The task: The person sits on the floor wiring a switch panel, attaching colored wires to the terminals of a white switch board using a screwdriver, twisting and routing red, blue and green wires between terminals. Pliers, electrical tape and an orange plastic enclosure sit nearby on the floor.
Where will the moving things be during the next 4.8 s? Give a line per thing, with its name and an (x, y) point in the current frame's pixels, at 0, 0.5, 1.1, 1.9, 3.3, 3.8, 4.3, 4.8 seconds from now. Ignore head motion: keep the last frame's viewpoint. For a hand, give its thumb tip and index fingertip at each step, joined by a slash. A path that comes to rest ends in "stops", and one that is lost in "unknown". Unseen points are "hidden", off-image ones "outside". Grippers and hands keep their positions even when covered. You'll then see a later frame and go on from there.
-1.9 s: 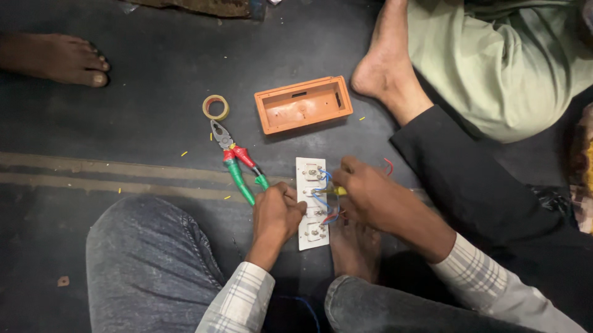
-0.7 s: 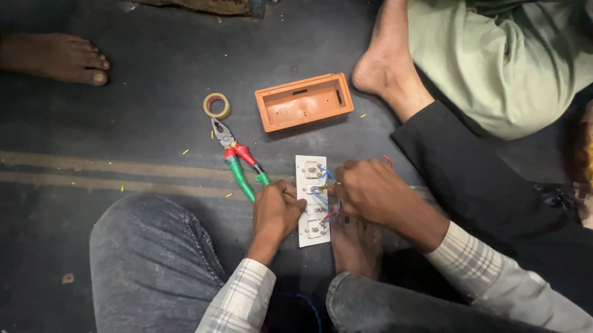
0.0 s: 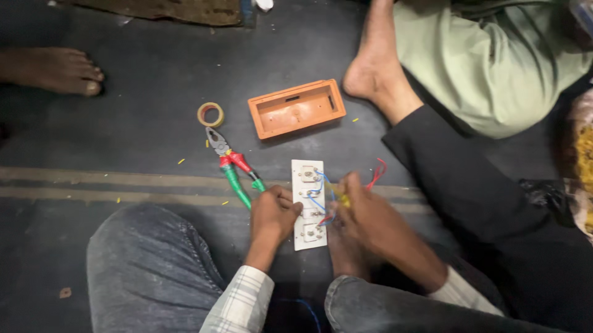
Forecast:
yellow screwdriver: (341, 197) (332, 217) (355, 197) (351, 196) (322, 208) (338, 198) (344, 196) (344, 200)
left hand: (299, 206)/(292, 201) (325, 181)/(296, 168) (306, 179)/(298, 176) (296, 212)/(295, 199) (307, 217)/(295, 219) (316, 217)/(301, 218) (292, 217)/(280, 204) (306, 222)/(293, 212)
right hand: (343, 201)/(348, 192) (323, 221)/(326, 211) (333, 213)/(331, 214) (328, 214)/(326, 213) (319, 216)/(311, 206) (322, 212)/(320, 202) (326, 206)/(326, 199) (325, 200)/(327, 192)

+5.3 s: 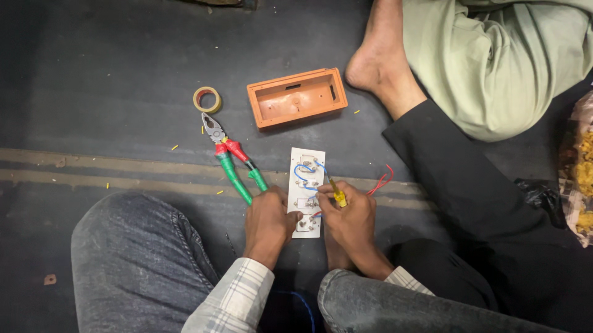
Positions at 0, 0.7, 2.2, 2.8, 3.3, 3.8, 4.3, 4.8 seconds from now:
white switch board with wires: (306, 193) (305, 193) (308, 191) (312, 193) (316, 192) (312, 193) (307, 193) (299, 182)
yellow screwdriver: (337, 193) (334, 191) (323, 193) (322, 200) (328, 199) (317, 201) (337, 190) (340, 204)
left hand: (301, 216)/(285, 206) (302, 216)/(286, 206) (303, 213)/(287, 205) (306, 215)/(292, 205) (308, 214)/(295, 203) (304, 215)/(290, 204) (298, 208)/(288, 198) (296, 201)/(283, 197)
right hand: (321, 195)/(322, 189) (318, 198)/(319, 190) (320, 199)/(311, 189) (328, 204)/(317, 193) (329, 205)/(318, 195) (324, 208)/(311, 198) (329, 199)/(330, 182) (336, 211)/(340, 195)

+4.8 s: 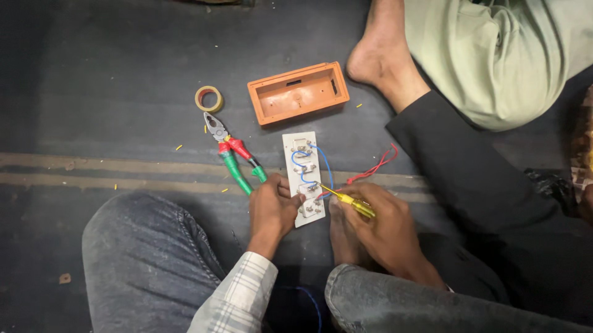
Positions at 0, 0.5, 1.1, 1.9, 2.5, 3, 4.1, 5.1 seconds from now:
yellow screwdriver: (347, 199) (342, 195) (344, 195) (341, 193) (334, 182) (325, 182) (330, 176) (352, 200)
right hand: (343, 207)/(347, 190) (342, 201)/(340, 190) (338, 198)/(342, 190) (341, 200)/(339, 185) (326, 188)/(325, 175) (331, 189)/(319, 173) (323, 182)/(323, 174) (352, 208)/(354, 191)

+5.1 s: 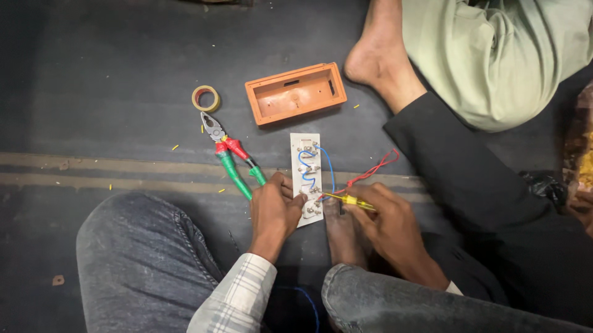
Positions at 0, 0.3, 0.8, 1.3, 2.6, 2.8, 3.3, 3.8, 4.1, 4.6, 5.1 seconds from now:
yellow screwdriver: (348, 200) (346, 195) (346, 195) (348, 197) (339, 197) (328, 195) (337, 198) (338, 194) (340, 194) (338, 197) (330, 197)
right hand: (348, 208)/(351, 191) (345, 203)/(347, 190) (343, 199)/(347, 192) (340, 197)/(345, 194) (334, 199)/(344, 193) (328, 196)/(341, 196) (328, 202)/(339, 195) (331, 201)/(340, 192) (338, 198)/(341, 191) (335, 200)/(340, 194) (327, 200)/(333, 196)

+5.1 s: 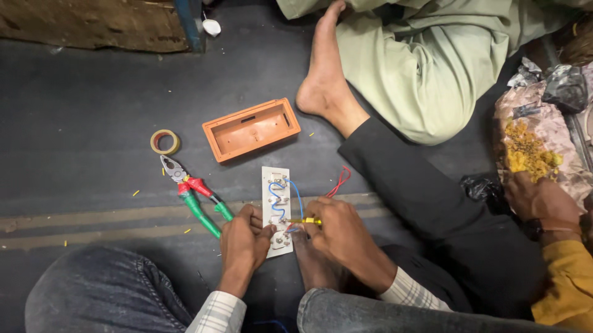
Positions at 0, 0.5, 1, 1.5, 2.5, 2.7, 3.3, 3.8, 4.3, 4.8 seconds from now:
white switch board with wires: (277, 211) (272, 212) (275, 209) (279, 207) (250, 181) (247, 177) (244, 170) (254, 177) (280, 196) (277, 199)
yellow screwdriver: (307, 220) (298, 222) (296, 220) (304, 217) (304, 206) (312, 199) (265, 259) (330, 223) (344, 198) (317, 221)
short green wire: hidden hidden hidden hidden (254, 252) (254, 252) (254, 252) (319, 221) (313, 199) (288, 235)
left hand: (272, 229)/(262, 223) (268, 229)/(258, 222) (272, 226)/(263, 219) (275, 223)/(267, 216) (244, 201)/(238, 192) (242, 197)/(237, 188) (239, 187)/(234, 179) (247, 193)/(243, 187) (271, 209)/(266, 204) (286, 221)/(293, 219)
right hand: (305, 224)/(310, 219) (292, 227)/(300, 219) (297, 218)/(305, 219) (299, 222)/(308, 218) (291, 216)/(292, 201) (302, 203)/(297, 194) (278, 258)/(270, 244) (333, 235)/(330, 224) (321, 211)/(320, 209) (298, 232)/(296, 238)

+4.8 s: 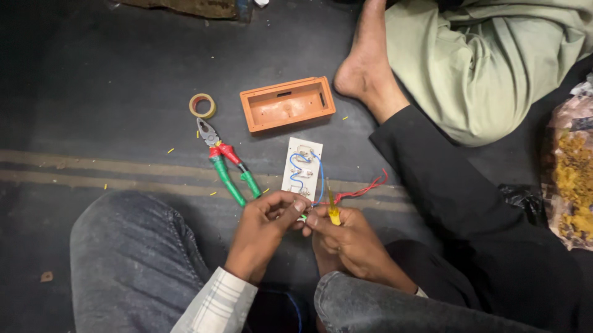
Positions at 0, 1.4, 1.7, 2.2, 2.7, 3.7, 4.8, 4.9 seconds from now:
yellow screwdriver: (333, 210) (335, 246) (336, 246) (340, 235) (336, 226) (370, 193) (360, 196) (360, 197)
short green wire: (303, 217) (300, 264) (299, 265) (304, 246) (306, 241) (291, 211) stops
left hand: (303, 204)/(310, 204) (305, 261)/(302, 265) (303, 259)/(302, 257) (299, 255)/(299, 252) (297, 247)/(297, 243) (287, 210)/(285, 209) stops
right hand: (312, 217)/(309, 223) (315, 255)/(310, 245) (319, 257)/(313, 249) (320, 249)/(318, 243) (315, 244)/(315, 240) (343, 208)/(342, 192) (338, 209)/(335, 200) (338, 208)/(336, 200)

